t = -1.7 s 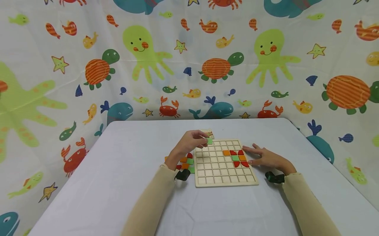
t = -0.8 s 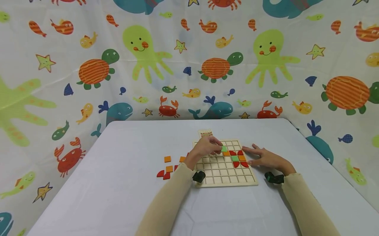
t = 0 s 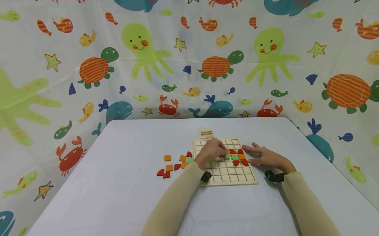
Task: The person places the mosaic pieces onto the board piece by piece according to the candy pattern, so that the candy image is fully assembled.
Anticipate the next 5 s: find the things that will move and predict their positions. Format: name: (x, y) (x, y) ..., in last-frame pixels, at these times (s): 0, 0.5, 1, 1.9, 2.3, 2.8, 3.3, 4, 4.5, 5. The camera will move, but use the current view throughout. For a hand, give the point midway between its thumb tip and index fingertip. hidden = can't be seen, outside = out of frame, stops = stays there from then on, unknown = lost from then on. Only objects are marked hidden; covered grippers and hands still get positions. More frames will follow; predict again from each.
left hand: (224, 154) (225, 156) (223, 157) (225, 147) (213, 142) (194, 138) (185, 141) (179, 159) (178, 160) (176, 152)

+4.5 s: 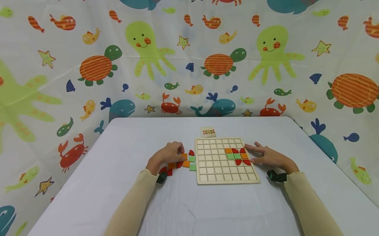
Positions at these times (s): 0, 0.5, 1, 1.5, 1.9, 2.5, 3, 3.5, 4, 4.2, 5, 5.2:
orange square tile: (184, 157) (183, 150) (185, 144) (193, 143) (204, 145) (214, 149) (224, 153) (230, 159) (232, 161) stops
left hand: (180, 158) (178, 150) (181, 143) (189, 141) (201, 143) (210, 147) (220, 152) (226, 157) (229, 159) stops

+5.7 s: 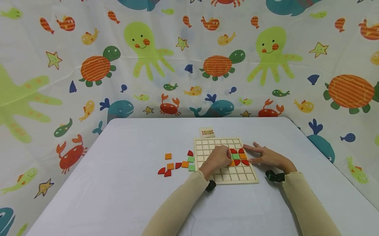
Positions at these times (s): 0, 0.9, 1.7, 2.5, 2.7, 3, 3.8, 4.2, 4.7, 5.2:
orange square tile: (168, 156) (168, 156) (168, 156) (168, 157) (169, 156) (167, 156) (170, 151) (177, 145) (186, 138) (200, 134)
left hand: (227, 162) (212, 143) (184, 139) (167, 155) (166, 157) (165, 157) (166, 150) (173, 143) (181, 136) (195, 132)

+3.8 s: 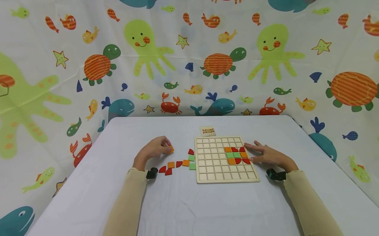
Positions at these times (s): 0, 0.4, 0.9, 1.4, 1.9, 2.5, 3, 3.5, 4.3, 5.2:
orange square tile: (171, 149) (178, 143) (187, 137) (201, 132) (212, 135) (218, 141) (221, 146) (221, 148) stops
left hand: (167, 148) (174, 141) (182, 135) (195, 130) (206, 134) (213, 139) (216, 144) (217, 147) stops

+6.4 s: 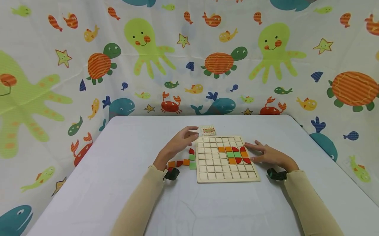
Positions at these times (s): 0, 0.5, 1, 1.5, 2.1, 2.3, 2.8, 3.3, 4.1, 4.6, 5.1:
green square tile: (192, 157) (192, 157) (192, 157) (192, 157) (192, 157) (193, 156) (192, 156) (195, 145) (216, 139) (219, 144) (221, 151)
left hand: (195, 132) (184, 138) (182, 158) (183, 163) (187, 158) (188, 158) (188, 158) (191, 144) (212, 137) (215, 143) (217, 149)

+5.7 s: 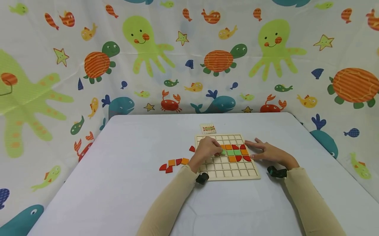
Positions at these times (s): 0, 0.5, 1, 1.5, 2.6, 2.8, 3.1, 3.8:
left hand: (220, 151) (220, 151) (219, 153) (219, 147) (191, 135) (189, 140) (186, 149) (181, 163)

